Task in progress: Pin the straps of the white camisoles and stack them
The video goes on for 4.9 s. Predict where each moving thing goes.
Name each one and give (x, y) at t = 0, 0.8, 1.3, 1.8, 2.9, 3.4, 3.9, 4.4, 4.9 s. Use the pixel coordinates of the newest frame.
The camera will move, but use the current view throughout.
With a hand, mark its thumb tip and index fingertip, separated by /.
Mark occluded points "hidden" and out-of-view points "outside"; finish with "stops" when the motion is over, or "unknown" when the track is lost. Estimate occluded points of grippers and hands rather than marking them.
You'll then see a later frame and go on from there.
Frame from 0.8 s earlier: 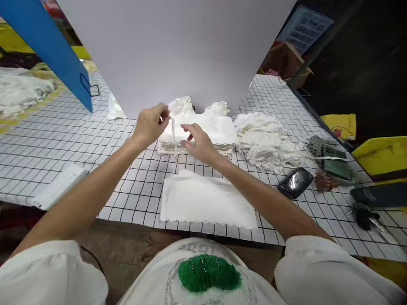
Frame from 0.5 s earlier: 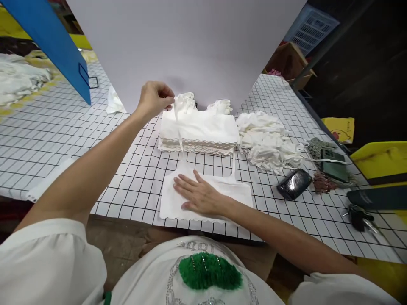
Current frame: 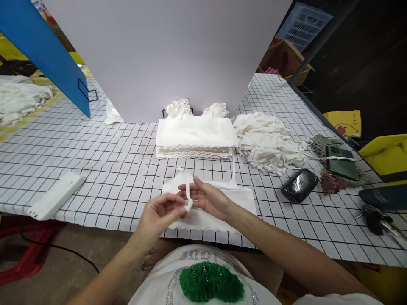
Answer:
left hand: (187, 209)/(184, 205) (184, 175)/(190, 177) (185, 175)/(189, 177) (183, 176)/(191, 181) (195, 182)/(199, 184) (197, 178)/(198, 179) (188, 185)/(190, 188) (187, 184)/(186, 182) (187, 191)/(185, 187)
right hand: (193, 176)/(182, 190) (190, 190)/(189, 191) (185, 229)/(195, 231) (191, 183)/(193, 192) (191, 165)/(197, 173) (186, 167)/(192, 175) (199, 166)/(202, 167) (191, 179)/(191, 181) (190, 180)/(190, 184)

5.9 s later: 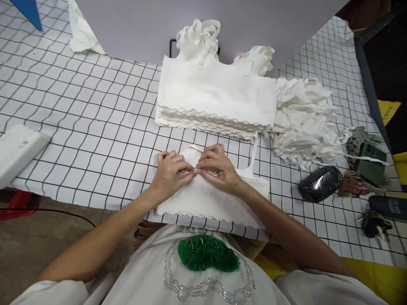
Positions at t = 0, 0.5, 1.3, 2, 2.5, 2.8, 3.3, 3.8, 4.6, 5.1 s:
white scalloped camisole: (211, 201) (210, 200) (212, 200) (219, 194) (227, 199) (221, 197) (234, 203) (264, 227) (251, 216) (245, 208)
left hand: (194, 171)/(192, 173) (195, 171)/(191, 174) (195, 171)/(191, 176) (188, 165)/(185, 161) (183, 187)/(194, 167) (254, 163)/(249, 157) (290, 140)/(286, 144) (345, 181)/(312, 177) (311, 171)/(283, 175) (277, 177)/(264, 173)
right hand: (196, 168)/(195, 172) (197, 169)/(195, 173) (203, 169)/(203, 177) (203, 126)/(192, 120) (261, 197)/(260, 176) (262, 135)/(264, 138) (276, 168)/(276, 172) (313, 170)/(296, 163) (296, 169)/(279, 161) (288, 171)/(282, 174)

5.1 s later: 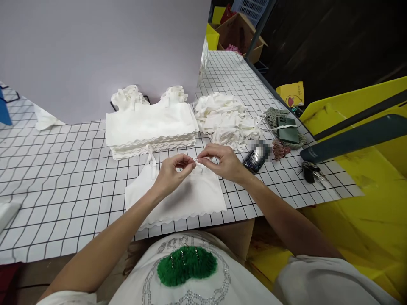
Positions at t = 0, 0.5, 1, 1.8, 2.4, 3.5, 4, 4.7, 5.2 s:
white scalloped camisole: hidden hidden hidden hidden hidden (230, 112) (225, 97) hidden (168, 130)
left hand: (197, 165)/(193, 166) (189, 180)/(185, 177) (189, 179)/(189, 181) (189, 180)/(189, 182) (189, 178)/(189, 178) (147, 183)/(149, 165) (133, 184)/(138, 171) (276, 91)/(241, 54) (132, 88)/(144, 95)
right hand: (199, 159)/(199, 162) (194, 169)/(194, 172) (191, 173)/(191, 176) (193, 166)/(195, 169) (193, 133)/(192, 136) (243, 108)/(242, 103) (235, 67)/(236, 68) unknown

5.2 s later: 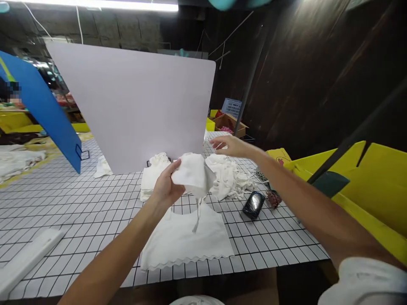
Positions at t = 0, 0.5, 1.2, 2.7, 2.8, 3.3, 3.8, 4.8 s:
white scalloped camisole: (192, 174) (187, 171) (192, 183) (197, 169) (198, 170) (192, 173) (192, 176) (190, 160)
left hand: (182, 159)/(185, 161) (172, 160)/(175, 161) (186, 155)/(181, 162) (180, 155)/(178, 147) (191, 159)/(193, 152) (189, 156)/(192, 163) (172, 156)/(168, 163) (136, 152)/(130, 147)
right hand: (214, 152)/(211, 146) (205, 163)/(204, 164) (197, 152)/(200, 155) (191, 138)/(190, 142) (190, 139)/(189, 144) (205, 148)/(201, 151) (222, 151)/(222, 152) (232, 111)/(240, 115)

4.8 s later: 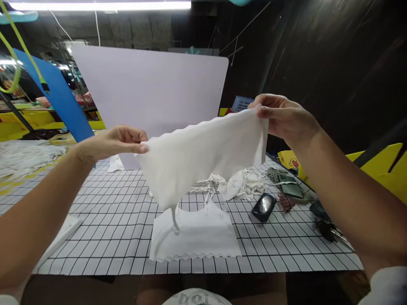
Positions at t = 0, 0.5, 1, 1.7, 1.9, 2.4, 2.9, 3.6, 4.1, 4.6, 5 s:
white scalloped camisole: (200, 157) (197, 171) (195, 180) (196, 225) (195, 228) (193, 231) (192, 232) (188, 228) (185, 228) (187, 224) (191, 224)

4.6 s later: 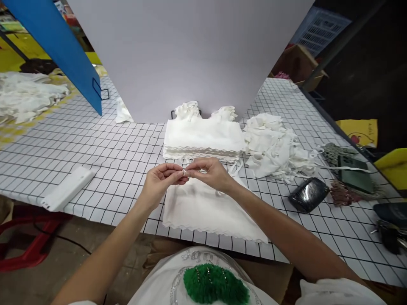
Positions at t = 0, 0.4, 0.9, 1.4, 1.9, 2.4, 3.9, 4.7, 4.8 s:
left hand: (186, 173)/(182, 171) (191, 186)/(190, 181) (197, 191)/(193, 188) (201, 191)/(199, 194) (199, 192)/(200, 195) (199, 193)/(198, 196) (192, 158)/(187, 159) (199, 143)/(193, 138) (198, 143)/(192, 138)
right hand: (185, 172)/(185, 172) (211, 146)/(211, 148) (205, 178)/(204, 182) (204, 183)/(205, 189) (204, 185)/(208, 191) (200, 185)/(202, 192) (197, 220)/(187, 204) (196, 251)/(182, 223) (196, 251)/(182, 223)

